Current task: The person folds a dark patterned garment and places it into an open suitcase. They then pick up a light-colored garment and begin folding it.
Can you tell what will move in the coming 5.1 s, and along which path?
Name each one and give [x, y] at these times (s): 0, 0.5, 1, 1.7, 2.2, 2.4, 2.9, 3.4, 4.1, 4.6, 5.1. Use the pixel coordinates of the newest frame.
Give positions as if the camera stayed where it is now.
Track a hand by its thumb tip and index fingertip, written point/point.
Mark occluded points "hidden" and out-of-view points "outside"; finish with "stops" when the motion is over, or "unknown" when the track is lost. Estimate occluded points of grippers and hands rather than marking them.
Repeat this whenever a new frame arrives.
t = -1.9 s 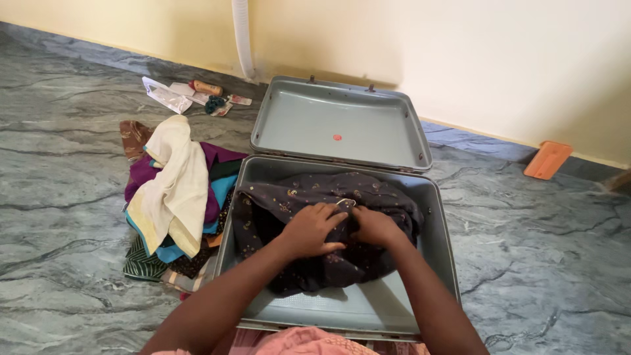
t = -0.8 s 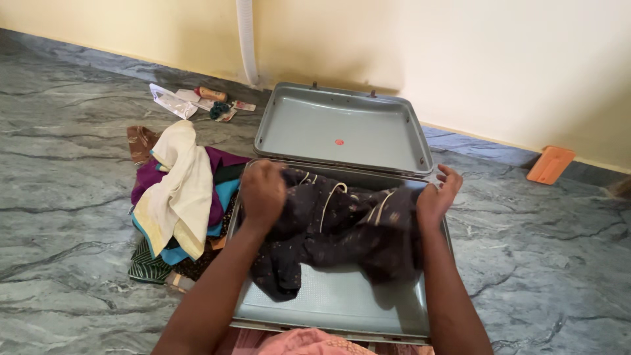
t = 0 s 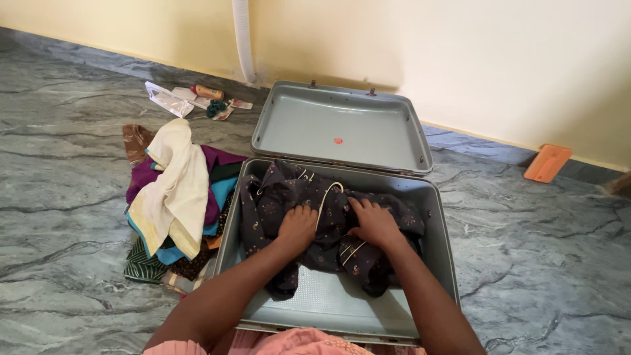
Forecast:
dark patterned garment with cream piping: [330, 223] [331, 224] [328, 230] [329, 228] [330, 252] [331, 258] [334, 258] [329, 234] [326, 226] [324, 229] [324, 233]
left hand: [311, 223]/[310, 218] [309, 224]/[309, 219] [292, 183]/[289, 179] [262, 172]/[262, 171] [339, 247]/[354, 224] [332, 254]/[340, 245] [326, 252]/[329, 245] [261, 179]/[255, 171] [313, 206]/[306, 186] [333, 236]/[338, 192] [334, 233]/[330, 210]
right hand: [352, 236]/[351, 197] [350, 237]/[350, 200] [346, 246]/[356, 197] [394, 199]/[385, 207] [362, 243]/[351, 250] [356, 250]/[347, 256] [362, 211]/[361, 201] [411, 184]/[411, 184] [327, 239]/[334, 216] [338, 228]/[334, 204] [366, 207]/[361, 191]

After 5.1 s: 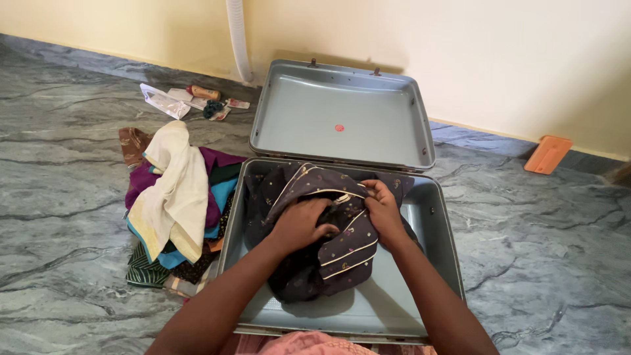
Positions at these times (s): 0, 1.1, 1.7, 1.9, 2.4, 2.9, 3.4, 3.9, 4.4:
dark patterned garment with cream piping: [323, 229] [332, 213] [327, 216] [320, 221] [319, 227] [317, 227] [315, 220] [327, 217] [324, 221]
left hand: [334, 228]/[329, 205] [319, 219]/[315, 181] [273, 195]/[274, 186] [307, 208]/[315, 189] [312, 209]/[309, 202] [278, 180]/[279, 172] [264, 174]/[265, 167] [272, 181]/[281, 163] [301, 223]/[289, 190]
right hand: [365, 201]/[360, 185] [344, 230]/[342, 188] [445, 174]/[464, 164] [371, 204]/[370, 183] [364, 204]/[362, 199] [386, 192]/[386, 181] [378, 199]/[372, 187] [403, 189]/[409, 167] [369, 212]/[372, 206]

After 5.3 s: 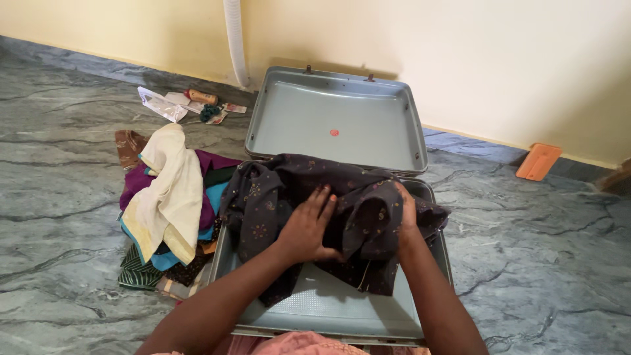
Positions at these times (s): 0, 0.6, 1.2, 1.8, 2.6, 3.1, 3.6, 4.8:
dark patterned garment with cream piping: [325, 215] [327, 218] [326, 215] [318, 233] [323, 244] [328, 255] [327, 249] [325, 234]
left hand: [341, 256]/[331, 196] [314, 205]/[312, 203] [286, 186]/[284, 179] [284, 202]/[293, 187] [290, 253]/[289, 244] [303, 263]/[298, 252] [310, 249]/[326, 216] [301, 258]/[318, 203]
right hand: [395, 186]/[384, 184] [397, 186]/[385, 182] [386, 185]/[380, 180] [318, 271]/[308, 255] [336, 231]/[346, 198] [368, 224]/[370, 224] [335, 230]/[333, 207] [354, 196]/[377, 163]

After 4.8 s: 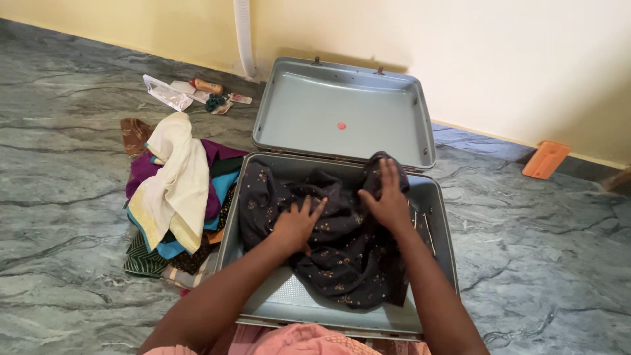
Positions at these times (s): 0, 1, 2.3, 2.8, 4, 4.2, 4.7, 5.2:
dark patterned garment with cream piping: [331, 231] [330, 224] [150, 93] [178, 162] stops
left hand: [306, 254]/[325, 199] [328, 193]/[308, 148] [141, 96]/[119, 74] [209, 198]/[196, 170] [305, 203]/[274, 181] [331, 225]/[311, 194] [328, 212]/[340, 199] [315, 192]/[315, 183]
right hand: [362, 193]/[386, 161] [355, 194]/[343, 191] [296, 199]/[294, 205] [290, 241]/[292, 230] [379, 224]/[396, 213] [382, 219]/[406, 204] [387, 218]/[404, 207] [369, 222]/[395, 201]

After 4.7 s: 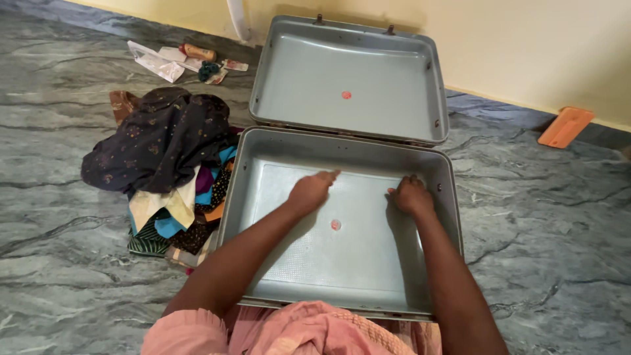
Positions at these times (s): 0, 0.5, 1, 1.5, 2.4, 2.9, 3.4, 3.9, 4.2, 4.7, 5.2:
dark patterned garment with cream piping: [160, 142] [160, 142] [160, 142] [160, 142] [160, 142] [159, 138] [168, 127] [320, 197] [317, 200] [317, 209] [325, 205]
left hand: [325, 185]/[338, 171] [311, 164]/[311, 155] [320, 173]/[310, 177] [326, 162]/[317, 168] [270, 121]/[272, 123] [191, 163]/[174, 154] [222, 87]/[230, 82] [349, 251]/[349, 233] [343, 196]/[340, 193] [293, 154]/[264, 129] [260, 132]/[253, 134]
right hand: [388, 189]/[406, 178] [368, 194]/[396, 172] [336, 211]/[344, 212] [345, 192]/[341, 181] [353, 184]/[354, 183] [337, 208]/[340, 198] [331, 213]/[334, 190] [368, 197]/[372, 183] [397, 182]/[399, 176] [348, 194]/[366, 155] [409, 161]/[411, 156]

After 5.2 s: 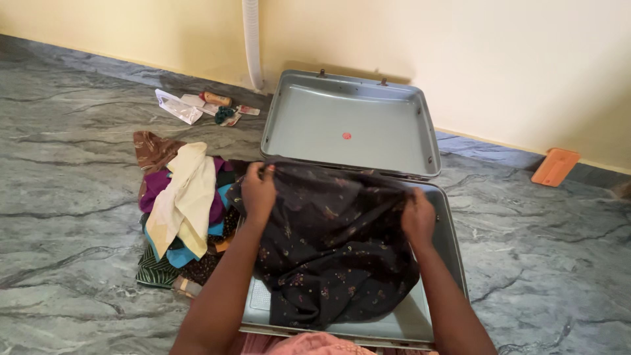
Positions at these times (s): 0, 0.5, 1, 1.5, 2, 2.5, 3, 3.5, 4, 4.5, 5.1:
dark patterned garment with cream piping: [330, 237] [335, 230] [335, 241] [337, 244] [339, 245] [338, 247] [335, 248] [334, 248] [334, 247] [338, 247] [342, 227]
left hand: [271, 168]/[265, 170] [272, 163]/[267, 165] [364, 263]/[367, 253] [330, 231]/[326, 213] [334, 221]/[331, 219] [343, 244]/[340, 235] [284, 205]/[282, 197] [295, 193]/[289, 190] [286, 192]/[282, 182] [325, 184]/[326, 189] [297, 151]/[317, 163]
right hand: [409, 195]/[412, 191] [419, 183]/[447, 172] [378, 223]/[368, 213] [363, 222]/[372, 208] [384, 210]/[386, 208] [383, 213]/[376, 203] [356, 264]/[377, 262] [369, 219]/[387, 187] [370, 230]/[375, 220] [355, 230]/[364, 199] [349, 216]/[358, 190]

